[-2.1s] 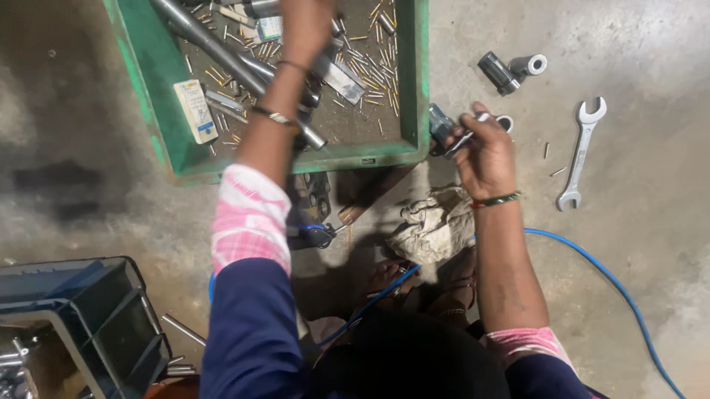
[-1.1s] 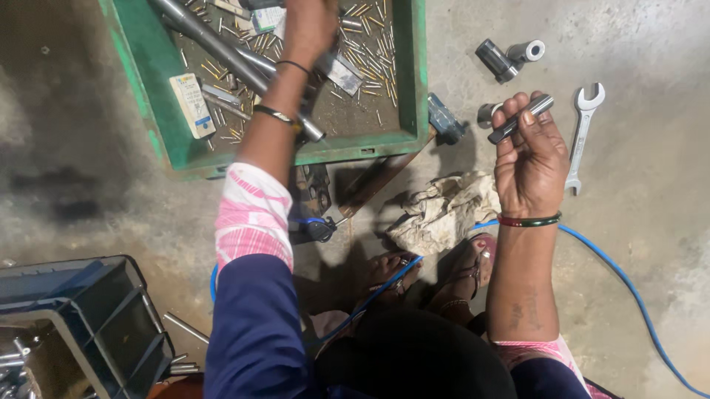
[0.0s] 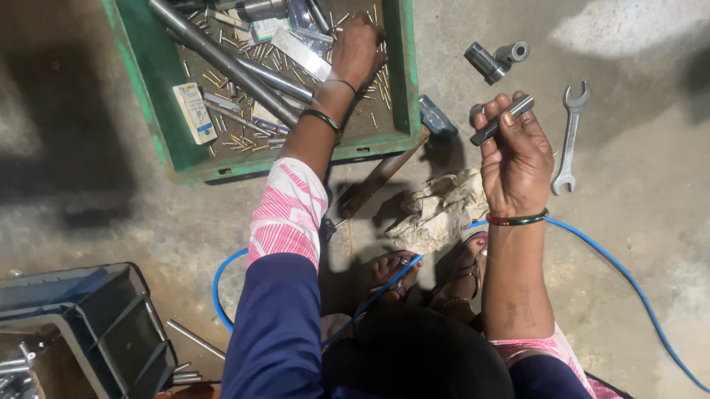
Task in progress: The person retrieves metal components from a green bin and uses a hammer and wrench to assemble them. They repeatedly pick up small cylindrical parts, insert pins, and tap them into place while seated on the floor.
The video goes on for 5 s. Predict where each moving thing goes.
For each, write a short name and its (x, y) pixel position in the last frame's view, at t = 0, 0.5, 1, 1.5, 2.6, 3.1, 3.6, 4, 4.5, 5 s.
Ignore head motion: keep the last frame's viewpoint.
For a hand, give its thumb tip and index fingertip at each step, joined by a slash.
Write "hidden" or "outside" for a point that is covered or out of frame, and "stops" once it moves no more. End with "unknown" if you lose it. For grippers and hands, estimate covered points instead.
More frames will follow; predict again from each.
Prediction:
short steel cylindrical shaft: (501, 120) (511, 126) outside outside outside (640, 303) (632, 297) (625, 276) (632, 274) (637, 278)
small metal pin: hidden (395, 29) outside outside (682, 237) hidden hidden hidden hidden hidden
left hand: (385, 59)/(384, 38) (399, 38)/(397, 24) outside outside (630, 205)/(628, 172) (470, 191)/(472, 194) (507, 145)/(508, 156) (526, 143)/(530, 154) (534, 143)/(531, 152) (537, 145)/(535, 149)
right hand: (508, 117)/(514, 98) (518, 124)/(528, 100) outside outside outside (661, 310)/(665, 286) (644, 298)/(642, 280) (644, 278)/(635, 258) (646, 274)/(629, 260) (653, 280)/(636, 262)

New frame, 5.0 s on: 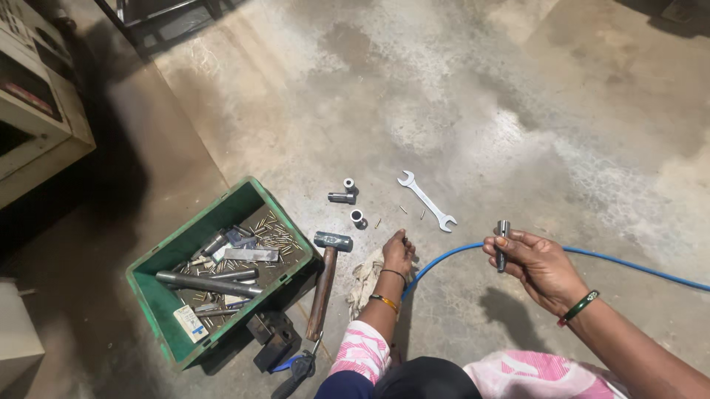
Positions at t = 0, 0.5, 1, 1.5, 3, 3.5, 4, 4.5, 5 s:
short steel cylindrical shaft: (501, 245) (501, 245) (500, 247) (500, 249) (502, 267) (499, 266) (477, 261) (476, 247) (459, 254)
dirty beige rag: (364, 285) (364, 285) (364, 285) (364, 285) (364, 285) (376, 300) (399, 310) (425, 261) (421, 300)
left hand: (405, 217)/(407, 220) (405, 217)/(407, 218) (405, 220)/(406, 220) (406, 219)/(407, 220) (392, 243)/(388, 237) (408, 309)/(396, 293) (383, 275)/(386, 283) (388, 201)/(389, 182) (366, 192)/(400, 199)
right hand: (504, 239)/(494, 236) (503, 239)/(493, 236) (502, 241)/(493, 238) (503, 241)/(493, 239) (504, 258)/(497, 253) (501, 256)/(492, 259) (464, 241)/(464, 252) (449, 251)/(448, 252) (439, 257)/(443, 250)

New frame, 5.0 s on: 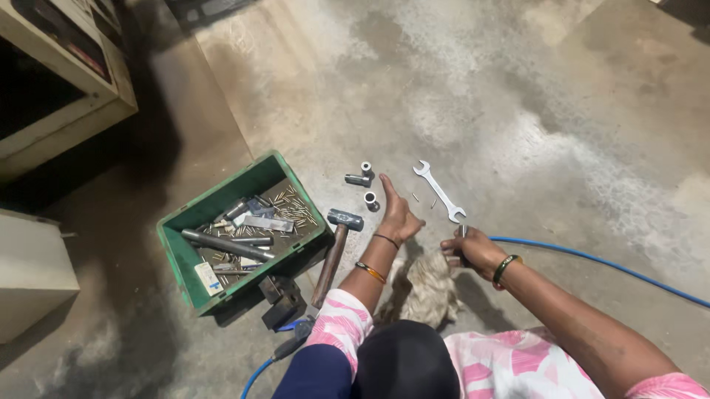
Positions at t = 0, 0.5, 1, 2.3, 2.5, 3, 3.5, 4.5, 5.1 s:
short steel cylindrical shaft: (463, 242) (470, 227) (470, 219) (471, 210) (469, 213) (453, 216) (388, 217) (334, 223) (365, 212)
left hand: (380, 173)/(412, 185) (453, 206)/(457, 206) (468, 227)/(476, 224) (440, 196)/(444, 198) (454, 203)/(459, 206) (416, 214)/(422, 213) (248, 292)/(253, 292) (251, 256)/(254, 253) (254, 219)/(238, 200)
right hand: (443, 242)/(447, 237) (462, 214)/(459, 212) (464, 208)/(458, 204) (473, 205)/(477, 190) (473, 207)/(484, 192) (454, 209)/(458, 193) (383, 209)/(386, 198) (320, 237)/(326, 223) (330, 230)/(345, 211)

